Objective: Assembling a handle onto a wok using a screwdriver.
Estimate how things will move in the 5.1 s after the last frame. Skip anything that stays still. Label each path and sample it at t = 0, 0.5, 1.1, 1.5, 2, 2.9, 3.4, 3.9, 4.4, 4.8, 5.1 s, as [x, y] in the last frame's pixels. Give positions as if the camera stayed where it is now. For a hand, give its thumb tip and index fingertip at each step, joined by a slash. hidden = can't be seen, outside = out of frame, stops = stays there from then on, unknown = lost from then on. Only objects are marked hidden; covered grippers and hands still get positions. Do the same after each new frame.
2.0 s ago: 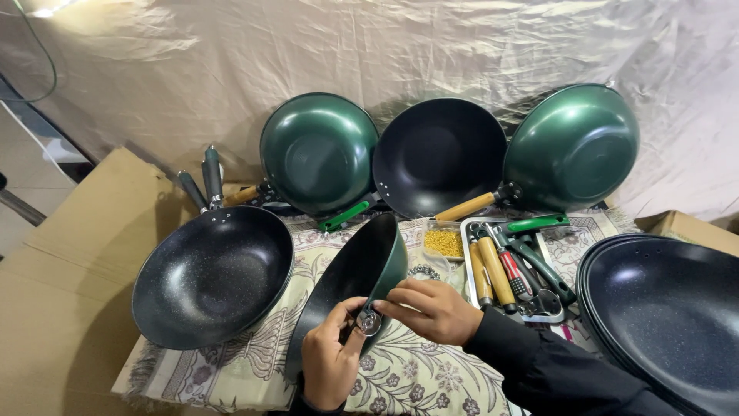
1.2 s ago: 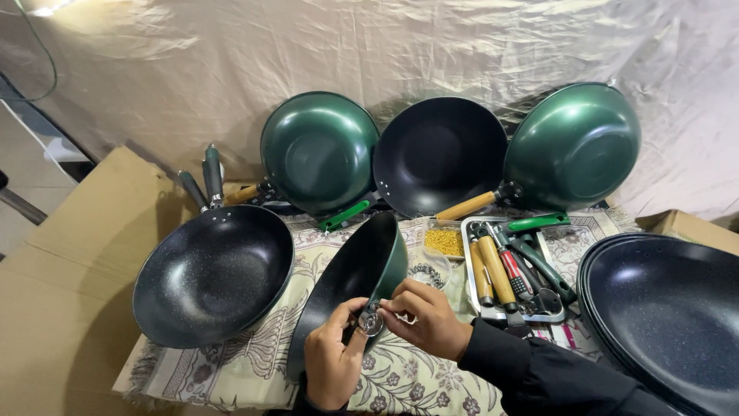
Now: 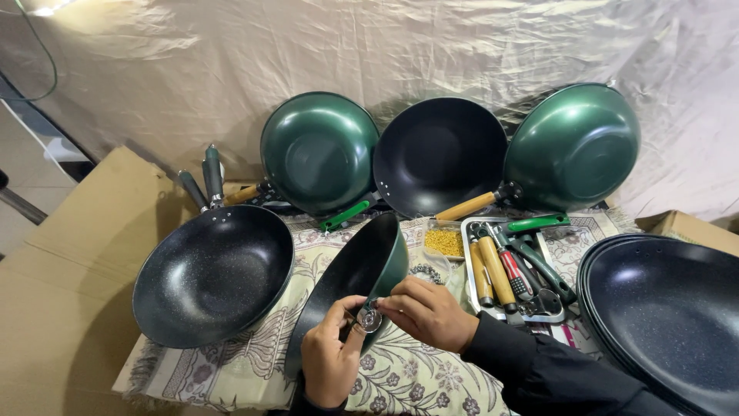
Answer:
chrome handle bracket: [368, 318] [368, 319] [382, 313] [385, 300] [359, 290] [363, 293] [365, 294] [366, 295] [369, 297] [372, 296] [379, 296]
left hand: [365, 316]/[364, 302] [367, 317]/[362, 306] [381, 325]/[361, 307] [376, 323]/[359, 320] [354, 314]/[342, 315] [357, 315]/[343, 315] [359, 314]/[345, 315] [360, 317]/[344, 317] [361, 318]/[346, 318] [363, 318]/[348, 317] [368, 317]/[355, 315]
right hand: [380, 312]/[384, 302] [381, 308]/[382, 296] [386, 297]/[377, 295] [390, 282]/[378, 282] [425, 244]/[420, 239] [430, 267]/[417, 271] [433, 270]/[410, 271] [426, 279]/[419, 281] [425, 278]/[426, 282] [433, 249]/[431, 245] [394, 236]/[400, 232]

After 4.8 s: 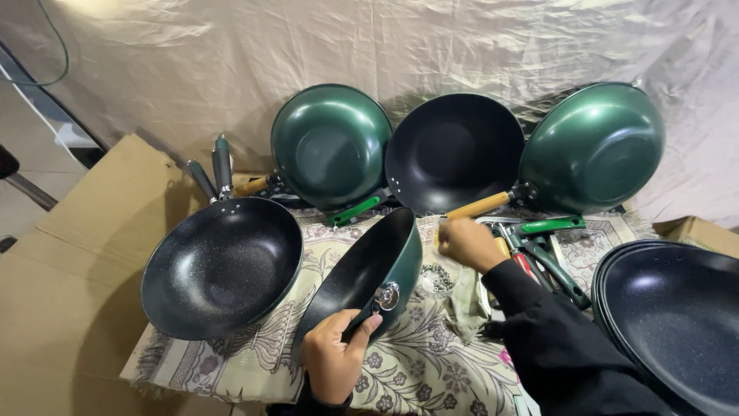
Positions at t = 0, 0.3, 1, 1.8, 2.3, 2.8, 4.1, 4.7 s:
chrome handle bracket: [387, 296] [394, 297] [407, 305] [410, 307] [388, 294] [381, 296] [386, 295] [387, 295]
left hand: [378, 319]/[362, 317] [383, 318]/[368, 315] [393, 324]/[378, 326] [392, 325]/[382, 324] [374, 313]/[368, 304] stops
right hand: [446, 249]/[445, 244] [411, 235]/[418, 232] [389, 306]/[385, 308] [388, 309]/[384, 311] [422, 217]/[420, 213] [441, 268]/[445, 273] [437, 271]/[441, 276] [433, 266]/[434, 275]

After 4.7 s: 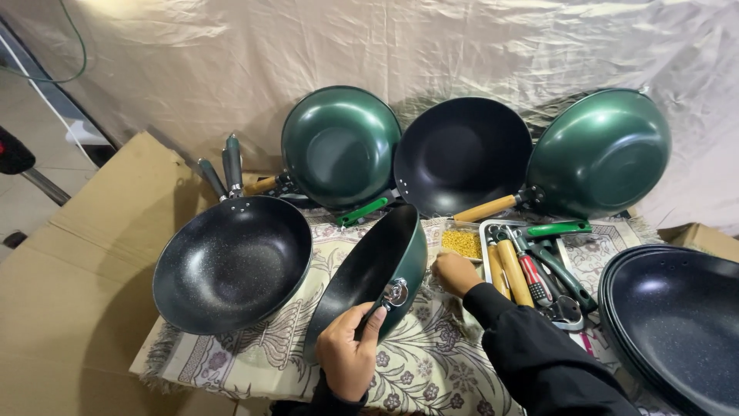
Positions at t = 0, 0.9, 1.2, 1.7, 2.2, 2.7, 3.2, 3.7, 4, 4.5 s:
left hand: [381, 311]/[376, 306] [381, 310]/[379, 302] [383, 308]/[381, 303] [391, 309]/[385, 300] [393, 306]/[386, 297] [393, 307]/[388, 299] stops
right hand: [437, 267]/[438, 276] [437, 229]/[443, 234] [414, 300]/[425, 298] [403, 319]/[404, 310] [408, 315]/[406, 304] [407, 313]/[407, 307] [402, 311]/[411, 303] [404, 308]/[415, 308] [406, 310]/[410, 305] [408, 312]/[409, 305]

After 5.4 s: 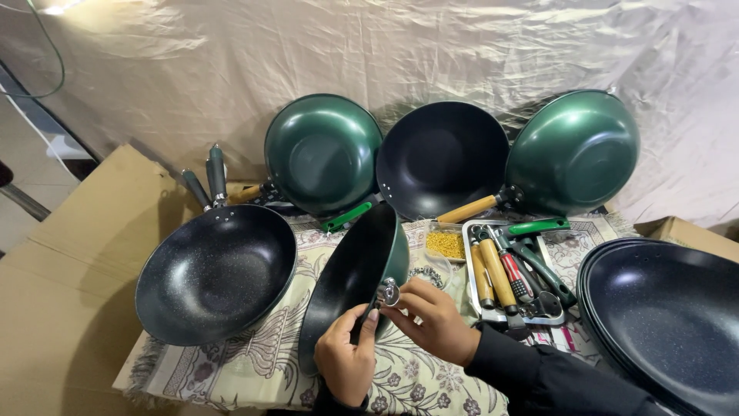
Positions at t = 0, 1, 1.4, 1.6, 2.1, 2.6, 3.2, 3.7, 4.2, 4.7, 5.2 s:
right hand: [383, 309]/[395, 309] [382, 312]/[386, 307] [380, 313]/[385, 308] [379, 316]/[385, 309] [379, 317]/[390, 311] [384, 319]/[379, 305] stops

